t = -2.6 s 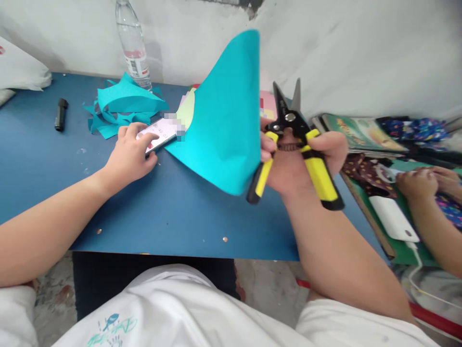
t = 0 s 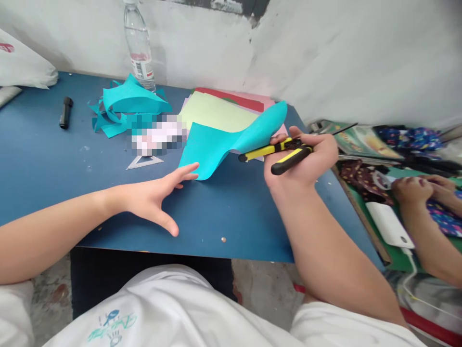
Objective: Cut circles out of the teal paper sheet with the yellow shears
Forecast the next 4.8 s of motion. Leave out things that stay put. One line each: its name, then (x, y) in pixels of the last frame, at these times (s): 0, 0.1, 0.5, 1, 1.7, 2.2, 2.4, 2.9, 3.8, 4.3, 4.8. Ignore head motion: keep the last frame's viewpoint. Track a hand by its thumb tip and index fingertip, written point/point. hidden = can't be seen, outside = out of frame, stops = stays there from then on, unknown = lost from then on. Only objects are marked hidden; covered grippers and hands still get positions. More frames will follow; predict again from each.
yellow and black shears: (296, 147) (290, 148) (264, 151) (238, 168) (258, 155) (317, 139) (307, 140) (287, 147) (247, 156) (233, 154) (206, 185)
teal paper sheet with drawn circles: (227, 143) (225, 145) (218, 136) (196, 153) (195, 157) (214, 173) (214, 163) (208, 176) (192, 155) (187, 148) (186, 145)
left hand: (172, 238)/(198, 165) (180, 239)/(205, 188) (181, 183)/(197, 157) (183, 184)/(185, 181) (163, 170)/(158, 174) (172, 172)/(168, 173) (172, 157)/(170, 159) (182, 189)/(184, 184) (173, 169)/(173, 158) (168, 160)/(171, 150) (170, 162)/(173, 151)
right hand: (289, 126)/(288, 132) (277, 130)/(276, 128) (246, 157)/(250, 140) (229, 187)/(215, 161) (249, 171)/(234, 146) (313, 128)/(318, 127) (307, 126)/(307, 130) (281, 132)/(285, 136) (223, 164)/(235, 141) (216, 167)/(220, 164) (211, 200)/(202, 167)

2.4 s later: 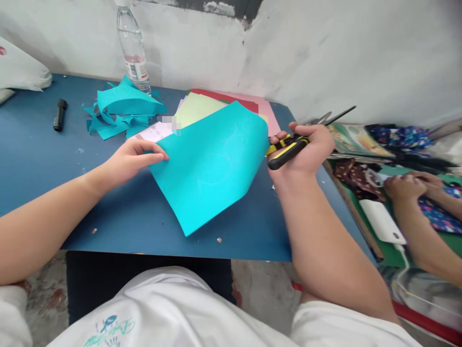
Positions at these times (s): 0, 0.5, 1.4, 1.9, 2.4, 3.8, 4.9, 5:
yellow and black shears: (300, 140) (281, 147) (240, 156) (227, 155) (202, 186) (217, 159) (214, 169) (214, 169)
teal paper sheet with drawn circles: (209, 164) (203, 176) (187, 156) (182, 149) stops
left hand: (167, 159)/(165, 161) (177, 190)/(180, 185) (169, 171)/(169, 160) (163, 162)/(167, 152) (165, 163)/(168, 152) (164, 163)/(168, 155) (176, 175)/(179, 147) (176, 179)/(182, 164)
right hand: (298, 126)/(299, 130) (274, 133)/(278, 136) (217, 164)/(228, 142) (211, 168)/(215, 165) (207, 200)/(197, 168) (210, 173)/(198, 173) (197, 197)/(190, 180) (197, 197)/(190, 185)

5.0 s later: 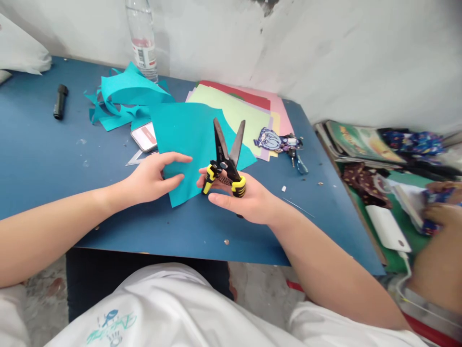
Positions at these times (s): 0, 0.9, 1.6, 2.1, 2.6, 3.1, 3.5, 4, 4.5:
yellow and black shears: (227, 168) (223, 177) (230, 160) (226, 163) (223, 163) (224, 164) (222, 168) (217, 176) (209, 202)
teal paper sheet with drawn circles: (189, 145) (193, 147) (192, 147) (187, 145) (184, 145) (184, 144) (182, 140) (181, 137) (184, 139)
left hand: (183, 176)/(189, 160) (184, 178)/(185, 179) (182, 172)/(183, 173) (180, 166)/(179, 167) (179, 166)/(178, 167) (180, 165)/(179, 167) (178, 162)/(179, 159) stops
right hand: (207, 198)/(199, 183) (204, 205)/(195, 187) (210, 180)/(208, 178) (202, 188)/(208, 182) (206, 191)/(209, 182) (204, 191)/(210, 185) (204, 196)/(211, 191) (207, 202)/(209, 197) (206, 217)/(199, 205)

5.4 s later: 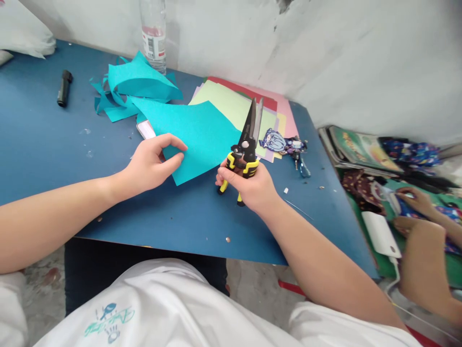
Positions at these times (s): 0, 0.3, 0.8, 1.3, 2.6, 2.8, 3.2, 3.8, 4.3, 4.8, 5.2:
yellow and black shears: (244, 154) (241, 154) (243, 145) (238, 151) (233, 167) (232, 167) (231, 172) (227, 171) stops
teal paper sheet with drawn circles: (189, 133) (189, 133) (189, 133) (170, 113) (132, 84) (147, 94) (157, 107) (145, 95) (146, 98) (155, 107) (162, 114)
left hand: (183, 157)/(183, 155) (183, 157)/(183, 155) (182, 157)/(181, 151) (178, 144)/(160, 100) (186, 182)/(161, 95) (187, 186)/(170, 108) (188, 173)/(174, 107) (184, 192)/(169, 113) (184, 176)/(178, 118) (185, 160)/(171, 154) (190, 160)/(167, 166)
right hand: (213, 170)/(221, 171) (224, 172)/(221, 163) (231, 158)/(241, 163) (212, 185)/(218, 176) (219, 194)/(220, 183) (219, 195)/(219, 184) (218, 197)/(217, 186) (217, 195)/(217, 186) (214, 195)/(218, 189) (214, 193)/(221, 190) (215, 192)/(221, 191)

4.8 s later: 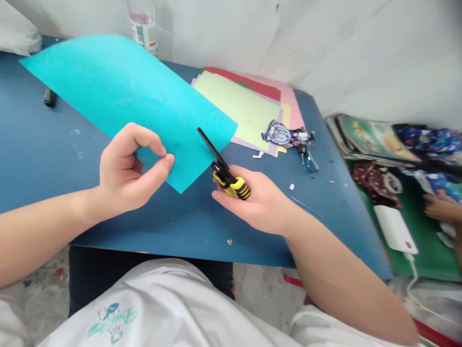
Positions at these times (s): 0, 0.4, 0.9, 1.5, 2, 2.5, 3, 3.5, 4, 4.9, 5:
yellow and black shears: (222, 169) (223, 168) (223, 168) (223, 167) (221, 170) (220, 172) stops
teal paper sheet with drawn circles: (137, 101) (144, 108) (140, 99) (134, 84) (158, 130) (160, 131) (157, 131) (163, 136) (160, 142) (159, 141) (157, 137)
left hand: (176, 160)/(160, 153) (180, 159)/(156, 167) (177, 159)/(154, 169) (174, 161)/(154, 151) (180, 163)/(152, 169) (183, 162)/(149, 171) (178, 161)/(149, 173) (190, 178)/(151, 184) (181, 174)/(152, 185) (181, 176)/(154, 190) (183, 173)/(152, 186)

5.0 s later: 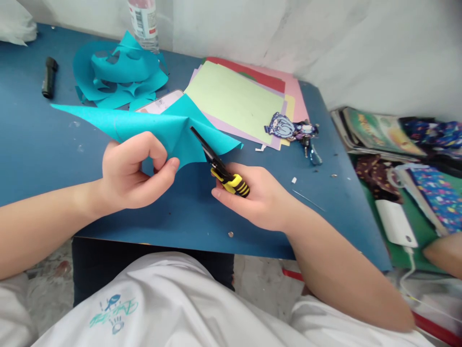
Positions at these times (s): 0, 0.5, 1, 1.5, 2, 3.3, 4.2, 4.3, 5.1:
yellow and black shears: (219, 166) (221, 166) (220, 166) (221, 168) (222, 168) (218, 174) stops
teal paper sheet with drawn circles: (157, 125) (152, 111) (152, 108) (138, 77) (152, 96) (141, 82) (148, 104) (148, 101) (152, 101)
left hand: (184, 163)/(153, 177) (171, 146)/(153, 157) (181, 150)/(177, 117) (183, 170)/(165, 97) (172, 151)/(174, 112) (175, 156)/(161, 137) (162, 156)/(153, 127) (165, 159)/(153, 128) (169, 145)/(164, 130)
right hand: (211, 190)/(219, 190) (212, 188)/(218, 188) (211, 189)/(218, 188) (211, 191)/(213, 187) (211, 193)/(212, 187) (212, 196)/(213, 193) stops

